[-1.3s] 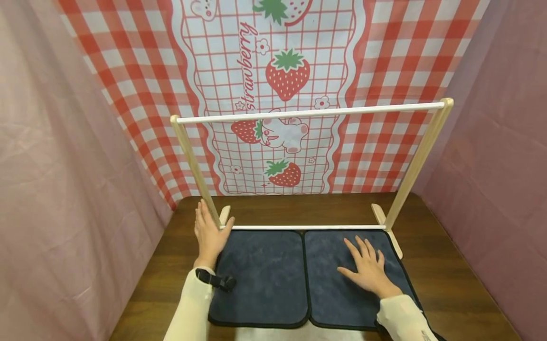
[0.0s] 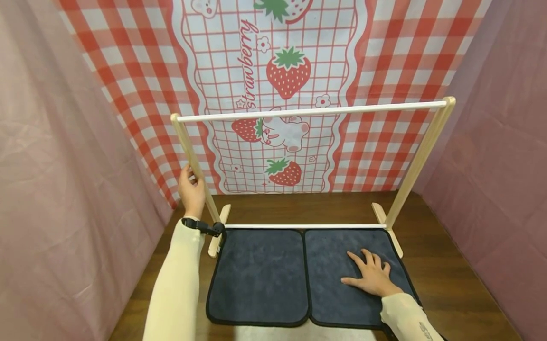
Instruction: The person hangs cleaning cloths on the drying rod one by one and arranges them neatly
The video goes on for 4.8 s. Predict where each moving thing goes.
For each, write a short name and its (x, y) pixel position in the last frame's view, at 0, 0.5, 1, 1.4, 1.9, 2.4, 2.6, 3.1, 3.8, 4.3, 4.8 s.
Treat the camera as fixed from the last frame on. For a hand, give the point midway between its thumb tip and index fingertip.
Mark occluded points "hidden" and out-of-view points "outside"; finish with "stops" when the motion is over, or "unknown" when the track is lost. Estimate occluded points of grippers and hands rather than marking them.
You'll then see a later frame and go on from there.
dark gray cleaning cloth: (359, 277) (358, 273) (356, 271) (356, 271) (357, 264) (361, 240) (363, 232) (361, 207) (363, 173) (364, 149) (369, 122)
right hand: (349, 264) (349, 261) (352, 264) (352, 264) (354, 257) (358, 236) (360, 228) (363, 204) (371, 170) (376, 144) (386, 110)

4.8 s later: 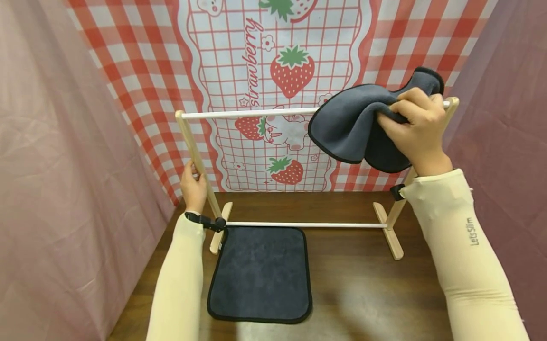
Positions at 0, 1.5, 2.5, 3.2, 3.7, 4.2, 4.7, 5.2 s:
dark gray cleaning cloth: (373, 121) (380, 106) (382, 120) stops
left hand: (205, 167) (205, 167) (205, 167) (229, 141) (283, 125) (316, 121) (328, 119) (328, 117)
right hand: (390, 110) (386, 84) (383, 96) (381, 95) (382, 96) (383, 96) (383, 97) (386, 92)

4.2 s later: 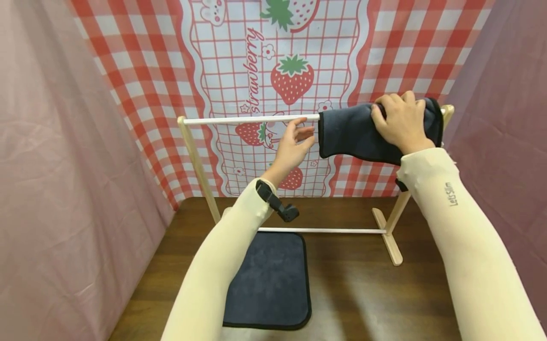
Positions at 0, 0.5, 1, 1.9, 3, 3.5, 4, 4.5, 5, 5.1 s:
left hand: (316, 127) (327, 125) (327, 123) (327, 124) (321, 125) (313, 130) (311, 132) (311, 134) (301, 133) (297, 132)
right hand: (380, 104) (380, 104) (383, 100) (450, 99) unknown

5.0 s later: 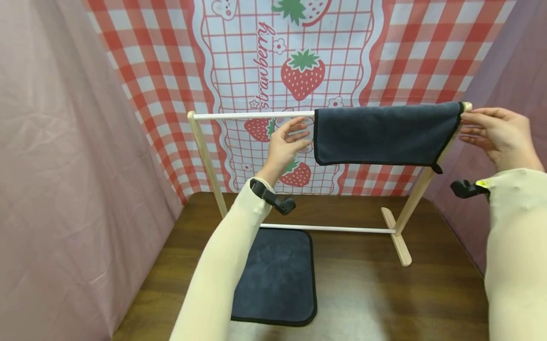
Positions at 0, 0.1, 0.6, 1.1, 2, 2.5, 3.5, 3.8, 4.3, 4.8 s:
left hand: (311, 130) (308, 129) (280, 139) (260, 154) (224, 186) (205, 187) (212, 169) stops
right hand: (466, 111) (464, 111) (448, 125) (423, 148) (365, 200) (334, 237) (283, 274) stops

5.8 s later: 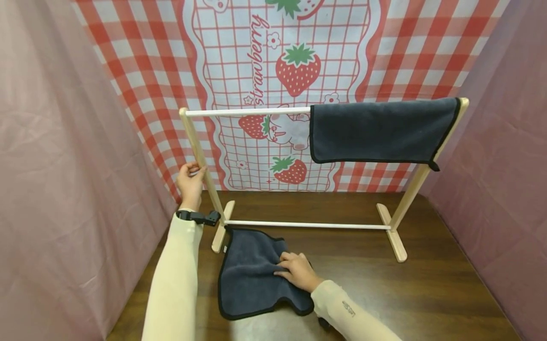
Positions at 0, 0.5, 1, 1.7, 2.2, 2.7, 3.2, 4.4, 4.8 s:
dark gray cleaning cloth: (263, 272) (268, 268) (272, 257) (280, 240) (277, 224) (273, 204) (268, 181) (263, 105) (258, 74)
right hand: (279, 270) (281, 262) (281, 249) (281, 232) (279, 215) (274, 195) (266, 168) (253, 76) (252, 32)

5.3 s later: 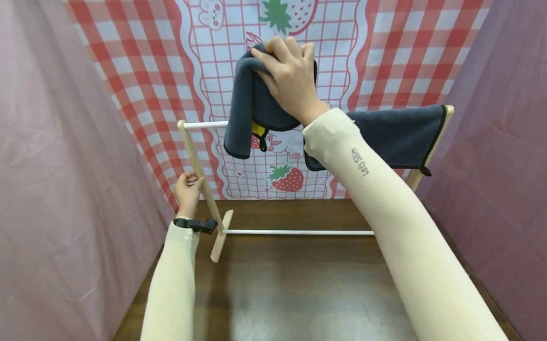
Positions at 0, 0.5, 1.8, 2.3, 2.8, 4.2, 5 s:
dark gray cleaning cloth: (261, 95) (262, 114) (264, 132) (263, 133) (262, 133) stops
left hand: (207, 175) (207, 176) (219, 143) (227, 143) (219, 135) (215, 129) (214, 110)
right hand: (257, 56) (262, 81) (268, 110) (269, 111) (278, 103) (318, 114) (311, 102)

